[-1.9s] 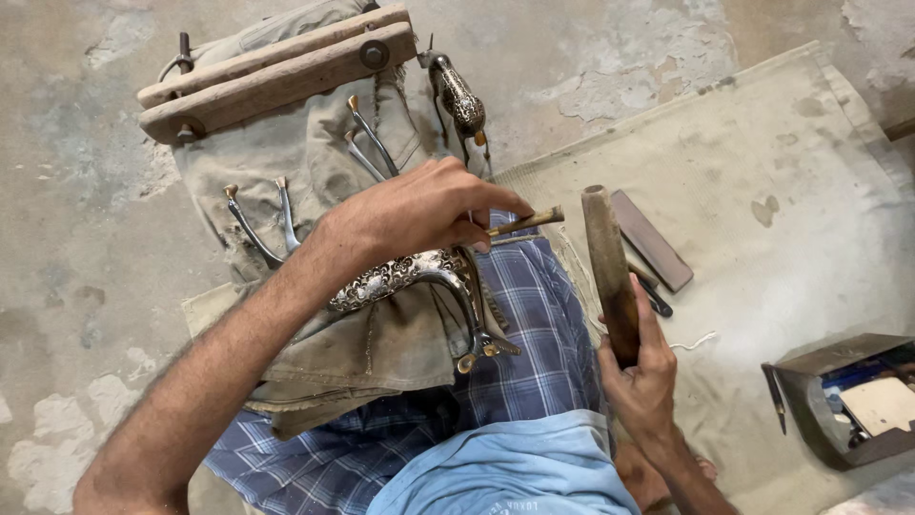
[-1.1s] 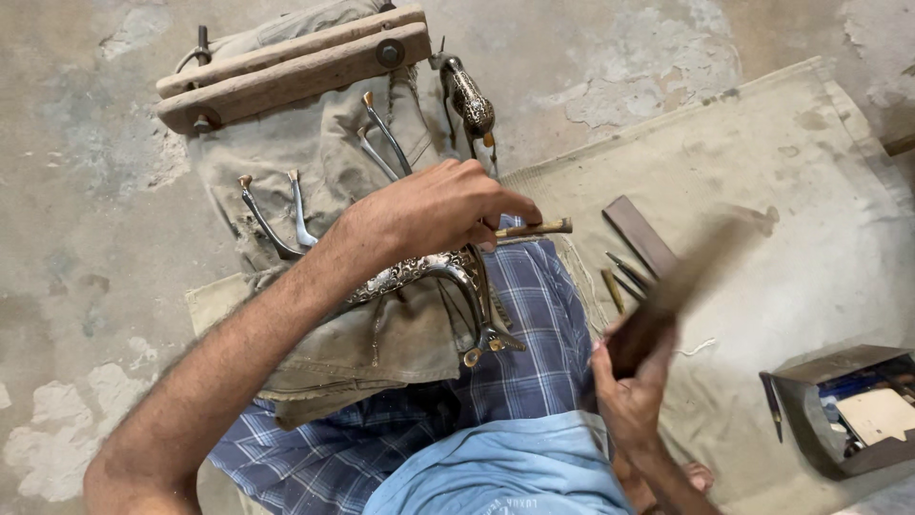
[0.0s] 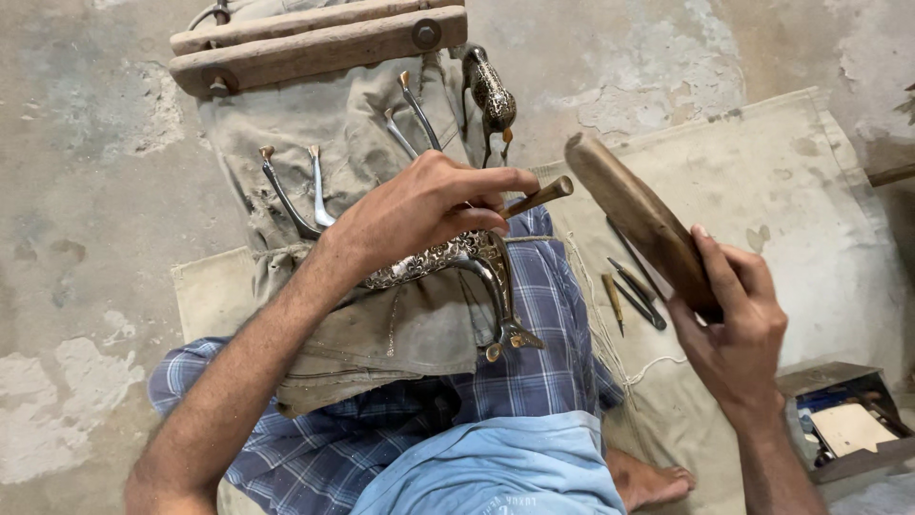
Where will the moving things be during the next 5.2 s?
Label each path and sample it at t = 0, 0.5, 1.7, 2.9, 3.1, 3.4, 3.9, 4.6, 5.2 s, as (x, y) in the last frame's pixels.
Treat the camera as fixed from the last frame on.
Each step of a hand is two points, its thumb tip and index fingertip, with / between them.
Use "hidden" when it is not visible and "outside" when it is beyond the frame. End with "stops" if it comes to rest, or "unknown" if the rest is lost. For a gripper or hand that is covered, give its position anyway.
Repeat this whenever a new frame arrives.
wooden striking stick: (658, 236) (658, 240) (669, 254) (675, 268) (645, 260) (632, 255) (640, 276) (598, 270) (600, 232)
small metal chisel punch: (529, 202) (525, 205) (536, 211) (538, 214) (539, 212) (538, 211) (535, 224) (527, 222) (477, 184)
left hand: (502, 227)/(535, 183) (505, 226)/(541, 187) (506, 227)/(545, 194) (501, 231)/(542, 201) (500, 227)/(545, 202) (500, 224)/(544, 201) (499, 228)/(544, 213) (497, 229)/(534, 209) (482, 214)/(475, 161)
right hand: (672, 291)/(700, 232) (679, 294)/(703, 231) (677, 304)/(710, 249) (658, 306)/(705, 259) (641, 313)/(679, 261) (644, 317)/(669, 250) (628, 317)/(670, 274) (597, 330)/(625, 269) (582, 293)/(591, 251)

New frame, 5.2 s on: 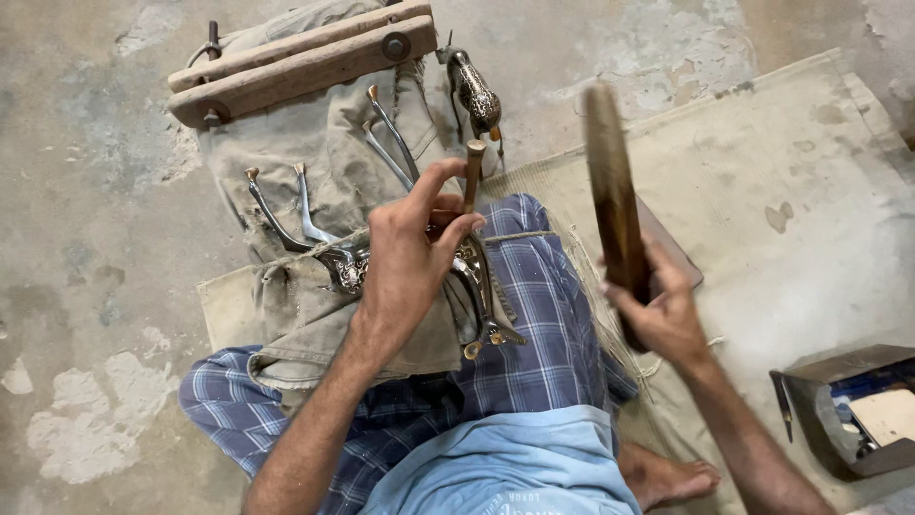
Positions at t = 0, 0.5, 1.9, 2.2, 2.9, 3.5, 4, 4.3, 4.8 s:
wooden striking stick: (618, 222) (644, 160) (662, 162) (649, 154) (654, 150) (643, 189) (682, 124) (654, 143) (695, 159)
left hand: (479, 217)/(465, 166) (478, 217)/(465, 164) (477, 223)/(468, 168) (475, 223)/(468, 169) (478, 222)/(478, 170) (474, 220)/(480, 170) (471, 217)/(470, 165) (475, 219)/(467, 169) (462, 205)/(463, 160)
right hand: (603, 286)/(610, 242) (665, 199)/(657, 124) (682, 189)/(638, 123) (680, 190)/(662, 114) (682, 204)/(673, 132) (665, 233)/(649, 163) (676, 186)/(694, 98) (675, 200)/(659, 114) (672, 224)/(696, 167)

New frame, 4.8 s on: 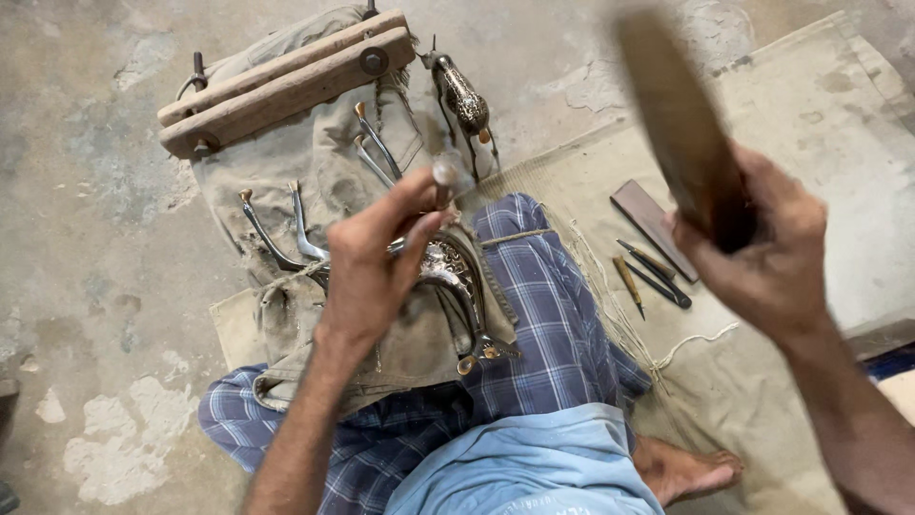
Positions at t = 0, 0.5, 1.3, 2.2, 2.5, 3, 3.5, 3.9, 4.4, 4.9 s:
wooden striking stick: (689, 143) (692, 261) (626, 295) (645, 284) (703, 281) (662, 302) (633, 294) (655, 309) (631, 298) (627, 291)
small metal chisel punch: (443, 190) (522, 236) (536, 271) (535, 248) (536, 249) (539, 252) stops
left hand: (445, 210)/(441, 165) (496, 260)/(531, 217) (503, 276)/(544, 256) (504, 268)/(545, 239) (503, 270)/(543, 241) (504, 269)/(541, 240) (503, 269)/(540, 240) (503, 268)/(542, 243) (503, 272)/(541, 249) (497, 274)/(533, 250)
right hand: (669, 214)/(690, 152) (588, 331)/(603, 318) (616, 331)/(643, 320) (622, 331)/(649, 303) (637, 328)/(668, 292) (640, 335)/(665, 297) (639, 347)/(654, 304) (631, 349)/(654, 310) (633, 352)/(647, 309) (630, 349)/(648, 304)

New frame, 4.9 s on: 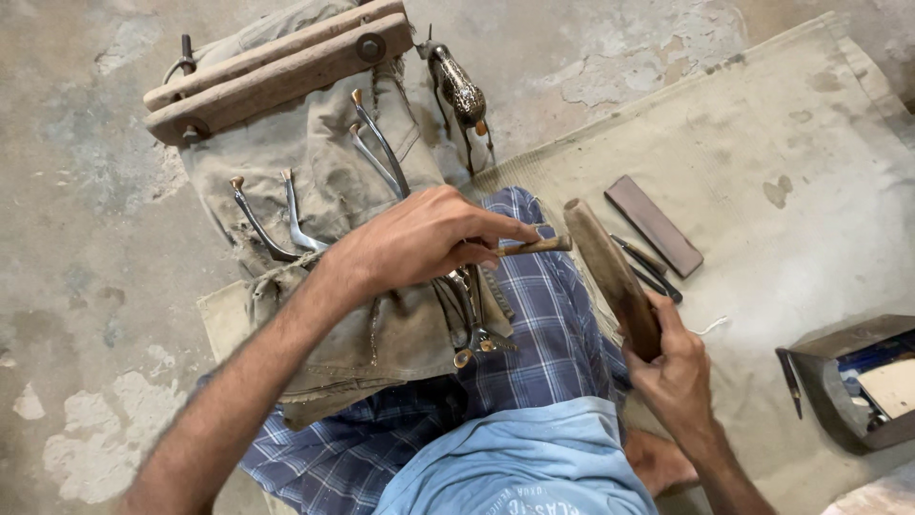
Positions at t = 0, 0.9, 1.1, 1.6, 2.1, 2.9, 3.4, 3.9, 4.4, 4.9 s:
wooden striking stick: (616, 283) (620, 220) (656, 202) (650, 213) (655, 247) (660, 231) (660, 247) (672, 184) (629, 259) (653, 169)
small metal chisel punch: (528, 248) (488, 235) (487, 232) (488, 235) (488, 240) (492, 238) (483, 231) (481, 232) (480, 229) (474, 227)
left hand: (491, 265)/(526, 242) (481, 271)/(488, 216) (482, 271)/(486, 218) (481, 272)/(485, 220) (480, 275)/(489, 219) (481, 272)/(492, 220) (482, 267)/(481, 211) (483, 269)/(480, 213) (478, 264)/(475, 212) (478, 260)/(468, 208)
right hand: (620, 340)/(637, 296) (627, 279)/(643, 210) (666, 270)/(674, 192) (666, 274)/(664, 194) (669, 284)/(664, 206) (674, 283)/(674, 211) (678, 291)/(657, 217) (681, 254)/(679, 174) (644, 284)/(607, 225) (674, 240)/(658, 160)

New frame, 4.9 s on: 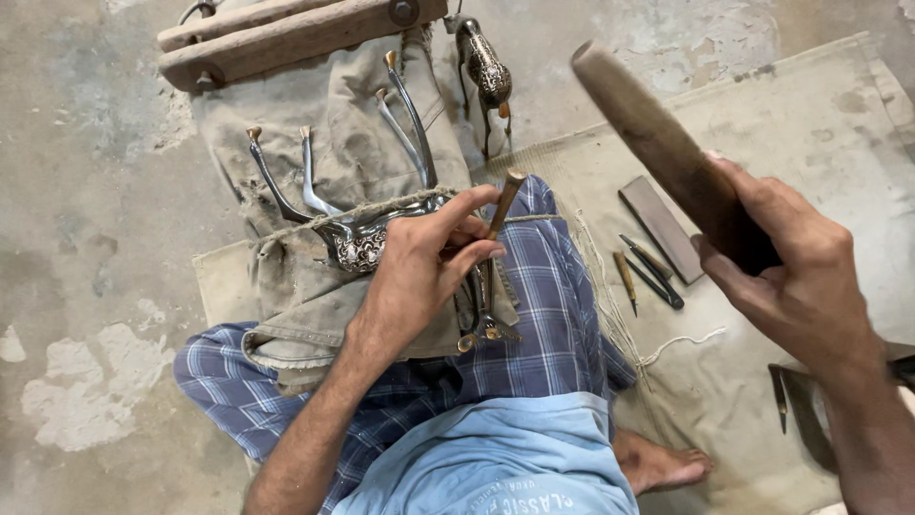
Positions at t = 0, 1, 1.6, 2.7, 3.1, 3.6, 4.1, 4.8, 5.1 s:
wooden striking stick: (689, 175) (683, 219) (687, 191) (694, 185) (696, 120) (693, 175) (677, 165) (649, 120) (657, 137)
small metal chisel punch: (499, 215) (500, 218) (504, 219) (484, 206) (483, 203) (467, 212) (455, 214) stops
left hand: (499, 250)/(495, 195) (495, 253)/(501, 198) (496, 255)/(503, 193) (493, 243)/(477, 188) (491, 242)/(474, 189) (473, 234)/(458, 186) (474, 239)/(438, 194) stops
right hand: (699, 249)/(697, 165) (700, 253)/(708, 174) (707, 256)/(711, 176) (713, 221)/(696, 144) (702, 193)/(695, 103) (720, 213)/(664, 134) (667, 182)/(609, 143) (690, 153)/(597, 68) (686, 142)/(591, 92)

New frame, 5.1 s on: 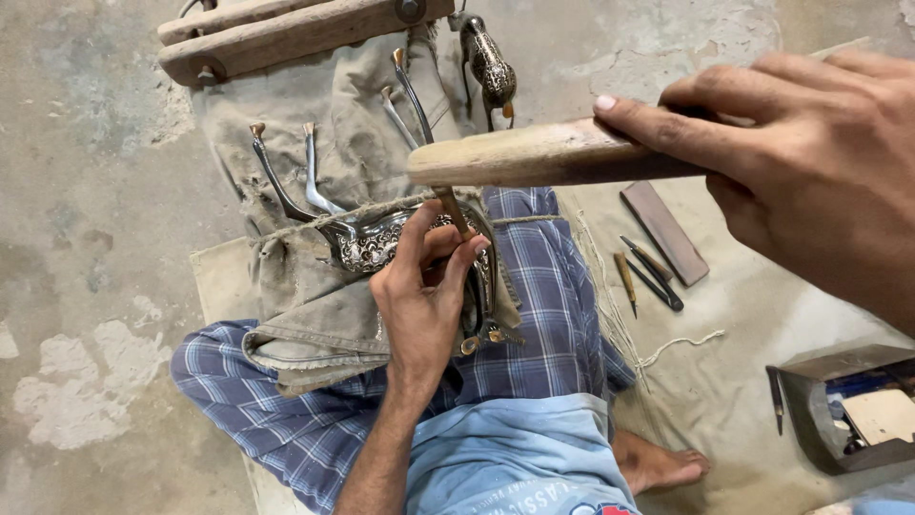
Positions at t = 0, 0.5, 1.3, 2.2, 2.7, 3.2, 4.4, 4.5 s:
wooden striking stick: (665, 147) (666, 141) (655, 121) (675, 145) (626, 134) (629, 121) (635, 235) (641, 238)
small metal chisel punch: (456, 216) (457, 215) (462, 214) (444, 218) (444, 219) (447, 217) (513, 258) (512, 257)
left hand: (478, 241)/(446, 200) (477, 243)/(445, 196) (474, 244)/(449, 197) (472, 241)/(434, 205) (471, 242)/(431, 204) (475, 242)/(435, 208) (509, 289)/(506, 231) (509, 289)/(505, 232)
right hand: (693, 153)/(603, 101) (694, 152)/(615, 96) (703, 163)/(635, 87) (711, 160)/(632, 109) (672, 135)/(564, 90) (682, 116)/(571, 67) (648, 268)/(625, 208) (651, 272)/(627, 211)

